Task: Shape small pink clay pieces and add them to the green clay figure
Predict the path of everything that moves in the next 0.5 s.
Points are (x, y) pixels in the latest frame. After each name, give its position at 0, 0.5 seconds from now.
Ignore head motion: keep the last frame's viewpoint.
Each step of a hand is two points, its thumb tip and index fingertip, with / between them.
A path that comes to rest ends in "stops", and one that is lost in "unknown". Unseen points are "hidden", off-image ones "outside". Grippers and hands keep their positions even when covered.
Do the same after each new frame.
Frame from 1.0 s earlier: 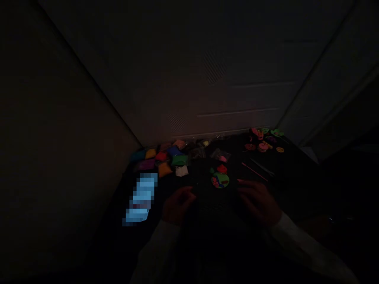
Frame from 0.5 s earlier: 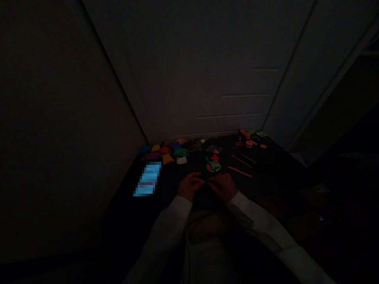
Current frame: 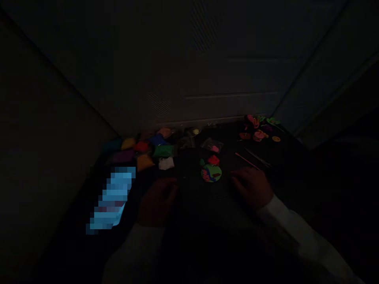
left hand: (178, 187)/(176, 180) (192, 172)/(188, 165)
right hand: (234, 178)/(231, 174) (235, 172)/(232, 165)

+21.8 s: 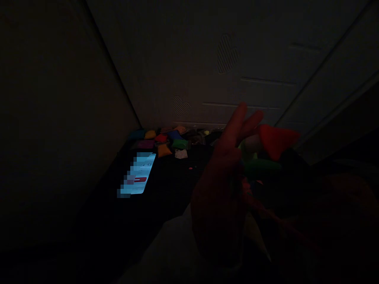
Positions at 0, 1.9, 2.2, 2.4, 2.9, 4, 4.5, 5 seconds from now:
green clay figure with red and pink details: (262, 158) hidden hidden hidden (202, 158) (219, 157) (216, 157) (214, 158)

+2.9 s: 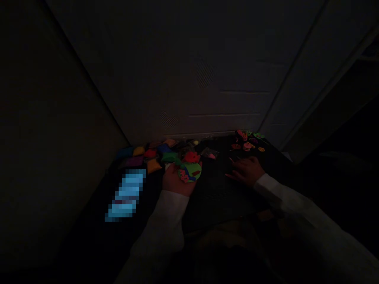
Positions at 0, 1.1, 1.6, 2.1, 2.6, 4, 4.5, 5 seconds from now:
green clay figure with red and pink details: (189, 170) (208, 166) (206, 166) stops
small pink clay piece: (184, 180) (184, 180) (184, 180) (184, 180) (194, 183) (196, 182) hidden hidden
left hand: (179, 159)/(187, 152) (171, 162)/(180, 158) (184, 186)/(184, 180) (184, 182)/(183, 179) (194, 187)/(195, 185) (196, 190)/(196, 188) (181, 185)/(180, 184) (180, 187)/(179, 185)
right hand: (235, 171)/(232, 165) (212, 163)/(212, 168) unknown

